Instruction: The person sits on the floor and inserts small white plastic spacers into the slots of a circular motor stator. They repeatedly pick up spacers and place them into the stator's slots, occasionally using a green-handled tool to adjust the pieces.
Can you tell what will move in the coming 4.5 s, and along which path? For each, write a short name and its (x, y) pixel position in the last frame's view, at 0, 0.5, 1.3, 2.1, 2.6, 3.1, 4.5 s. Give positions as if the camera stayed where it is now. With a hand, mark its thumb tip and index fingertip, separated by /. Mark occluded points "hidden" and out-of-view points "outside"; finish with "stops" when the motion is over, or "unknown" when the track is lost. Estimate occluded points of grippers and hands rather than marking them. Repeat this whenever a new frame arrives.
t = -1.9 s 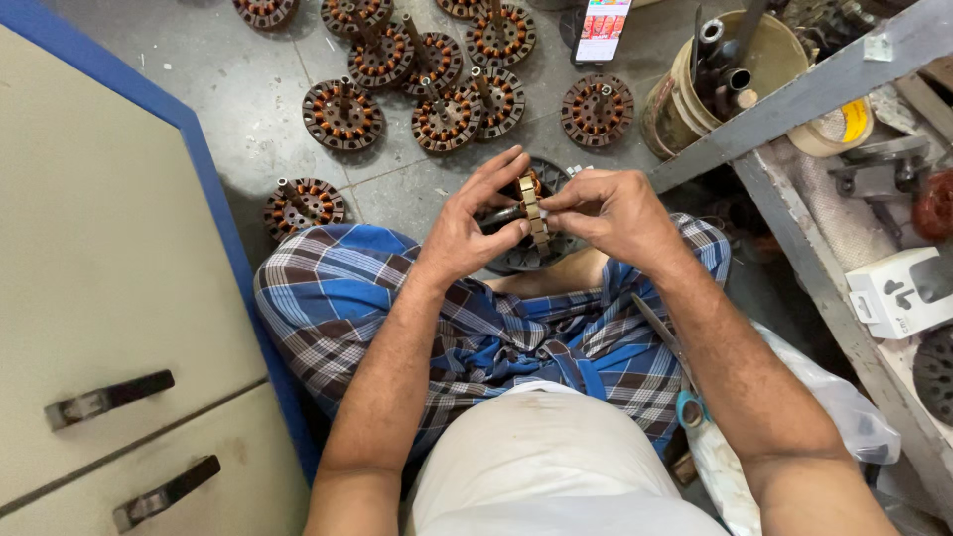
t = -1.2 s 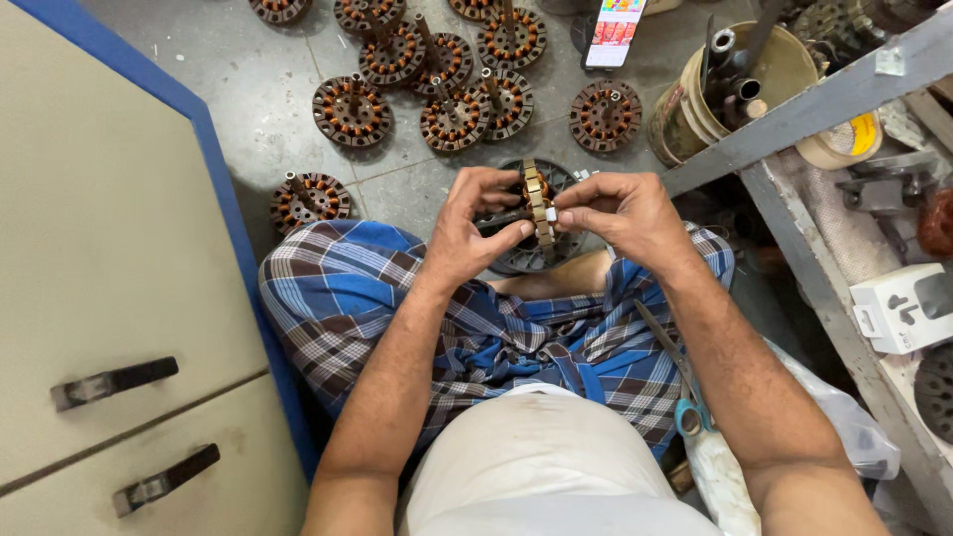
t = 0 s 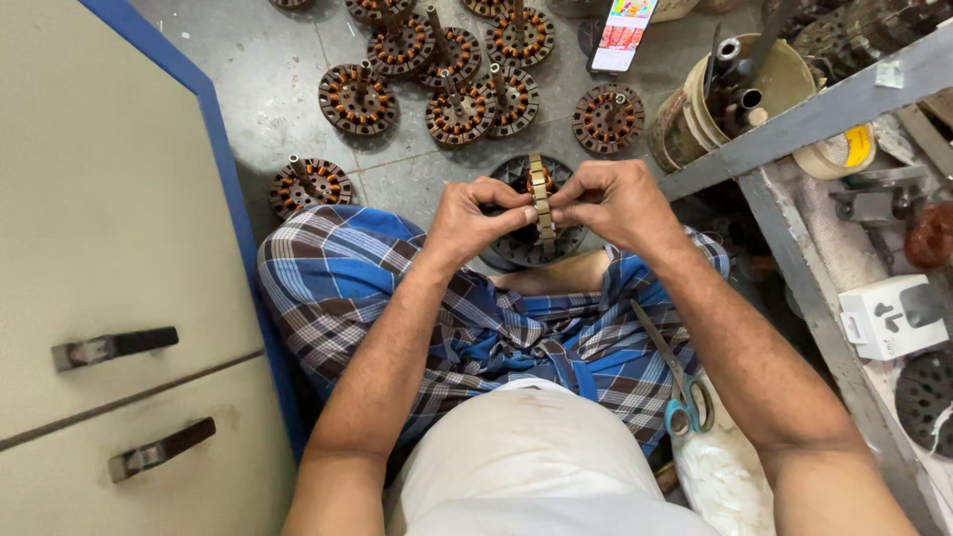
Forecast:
left hand: (531, 214)/(527, 204) (537, 255)/(515, 157) (562, 249)/(539, 140) (561, 238)/(533, 149) (551, 232)/(531, 147) (545, 240)/(525, 158) (526, 216)/(530, 168)
right hand: (561, 215)/(558, 206) (563, 219)/(559, 193) (573, 200)/(564, 189) (564, 194)/(559, 188) (559, 192)/(555, 188) (555, 190)/(551, 191) (550, 211)/(550, 218)

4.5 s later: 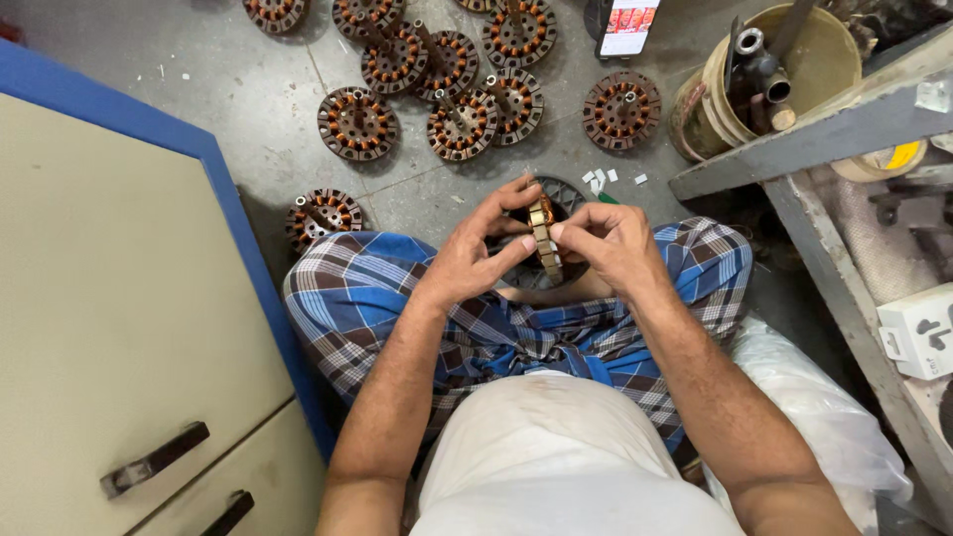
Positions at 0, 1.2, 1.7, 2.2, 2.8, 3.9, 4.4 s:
copper-wound motor stator with shaft: (545, 238) (538, 234) (540, 236) (546, 227) (539, 217) stops
small white plastic spacer: (612, 176) (612, 176) (612, 176) (611, 177) (623, 182) (578, 291) (602, 302)
left hand: (531, 244)/(533, 194) (523, 242)/(530, 193) (520, 242)/(528, 196) (512, 225)/(507, 181) (483, 229)/(482, 210) (566, 305)/(561, 290) (593, 311)/(585, 302)
right hand: (558, 230)/(559, 235) (560, 209)/(559, 224) (630, 192)/(634, 184) (616, 187)/(612, 167) (623, 189)/(635, 180) (590, 299)/(588, 286) (608, 309)/(605, 289)

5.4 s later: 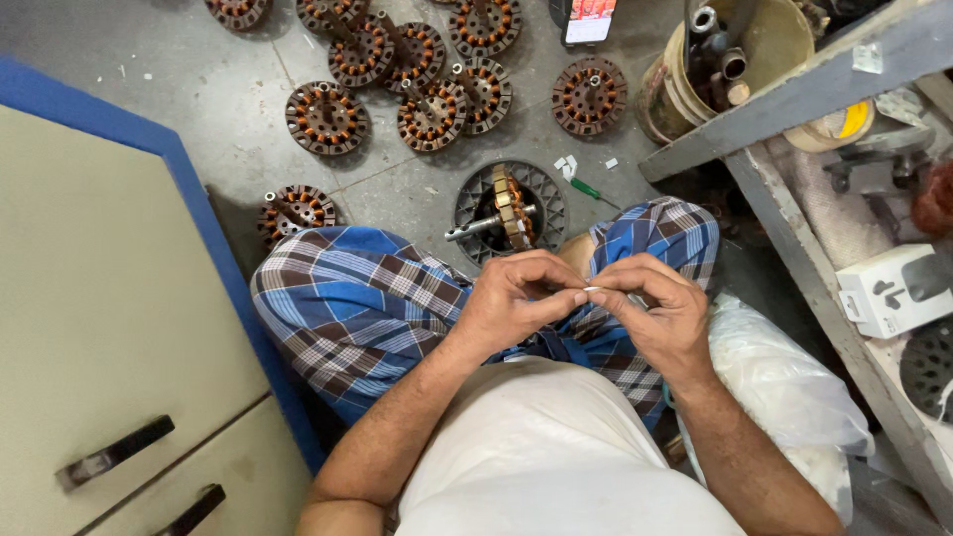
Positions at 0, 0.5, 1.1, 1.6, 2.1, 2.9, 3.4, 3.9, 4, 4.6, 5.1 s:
small white plastic spacer: (591, 289) (595, 297) (605, 308) (588, 296) (559, 273) (527, 212) (528, 212) (528, 211) (527, 210) hidden hidden
left hand: (578, 298)/(578, 290) (577, 294)/(581, 287) (589, 307)/(591, 302) (576, 295)/(572, 291) (550, 277)/(545, 269) (531, 271)/(504, 147) (536, 269)/(508, 159) (512, 238)/(510, 159) (512, 231)/(510, 160) (505, 221)/(513, 167) (505, 222)/(513, 169)
right hand: (595, 295)/(597, 285) (613, 302)/(601, 294) (620, 301)/(607, 309) (695, 269)/(696, 272) (658, 263)/(660, 243) (533, 220)/(533, 197) (535, 221)/(537, 206) (533, 221)/(538, 209) (534, 222)/(537, 211) (533, 226)/(536, 211) (533, 223)/(529, 208)

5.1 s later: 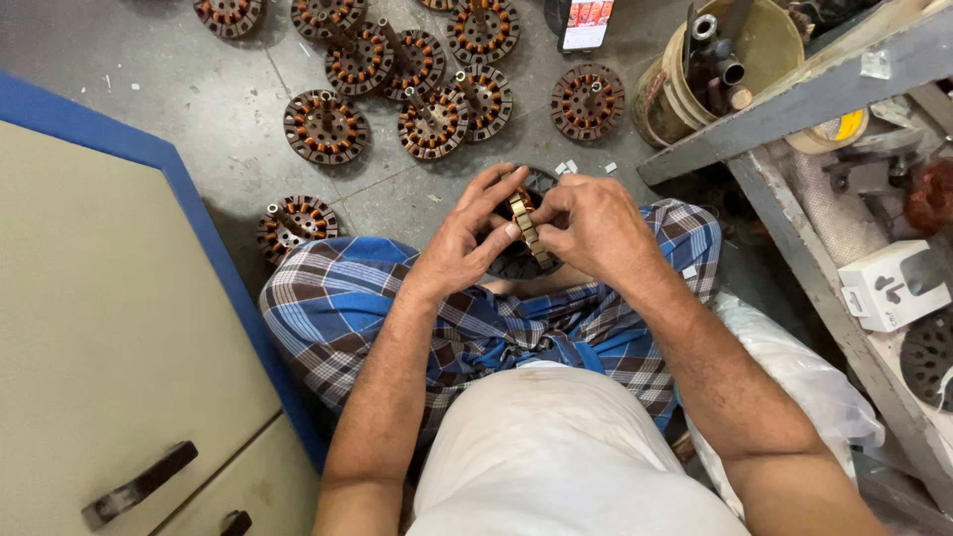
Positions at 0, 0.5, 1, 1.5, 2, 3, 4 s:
left hand: (518, 228)/(525, 175) (519, 236)/(520, 167) (515, 231)/(515, 164) (516, 230)/(512, 164) (512, 226)/(506, 213) (509, 227)/(507, 215) (514, 225)/(512, 219)

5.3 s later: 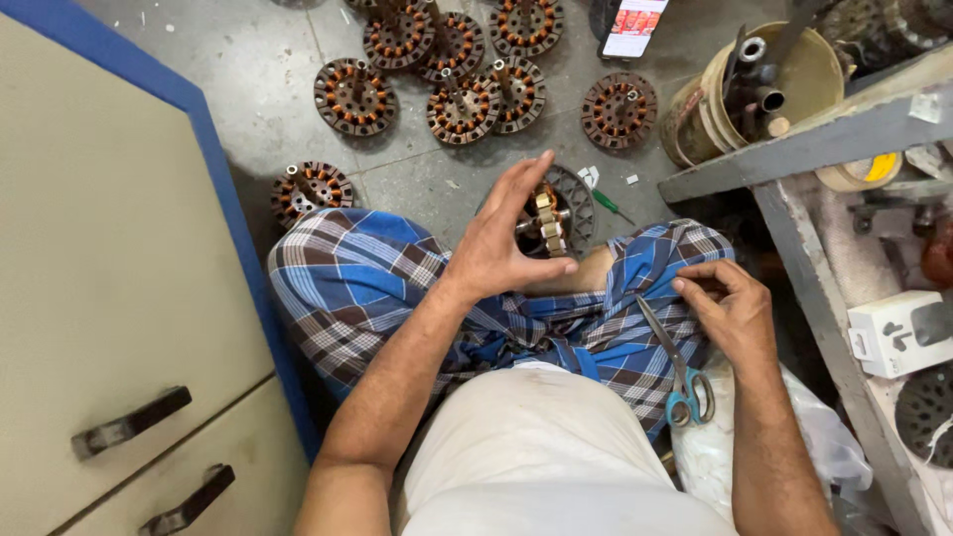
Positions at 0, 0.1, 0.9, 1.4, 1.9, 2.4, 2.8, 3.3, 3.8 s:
left hand: (574, 272)/(545, 153) (572, 277)/(548, 160) (544, 243)/(546, 179) (538, 242)/(547, 177) (531, 226)/(543, 178) (530, 223)/(539, 180) (534, 224)/(543, 181) (531, 221)/(548, 178) (527, 222)/(551, 180)
right hand: (675, 283)/(682, 272) (677, 289)/(684, 275) (639, 274)/(643, 258) (568, 255)/(564, 231) (566, 242)/(562, 213) (563, 240)/(557, 214) (560, 216)/(558, 215) (578, 188)/(573, 185) (616, 46)/outside

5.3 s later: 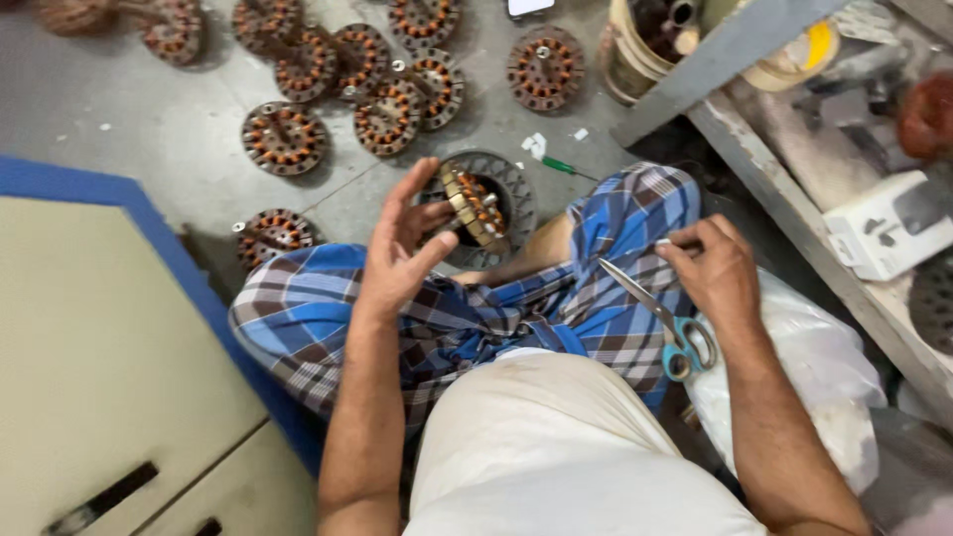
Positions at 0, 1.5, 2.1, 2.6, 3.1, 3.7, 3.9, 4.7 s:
small white plastic spacer: (663, 244) (472, 220) (470, 217) hidden hidden hidden hidden hidden
left hand: (453, 241)/(421, 164) (469, 232)/(449, 170) (468, 231)/(450, 169) (457, 223)/(447, 173) (455, 224)/(445, 174) (457, 223)/(447, 172) (457, 223)/(446, 171) (466, 231)/(444, 163)
right hand: (658, 246)/(677, 240) (483, 224)/(490, 215) (484, 225)/(486, 215) (486, 229)/(481, 211) (485, 225)/(481, 209) (487, 226)/(484, 211) (489, 221)/(482, 208) (487, 217)/(481, 206)

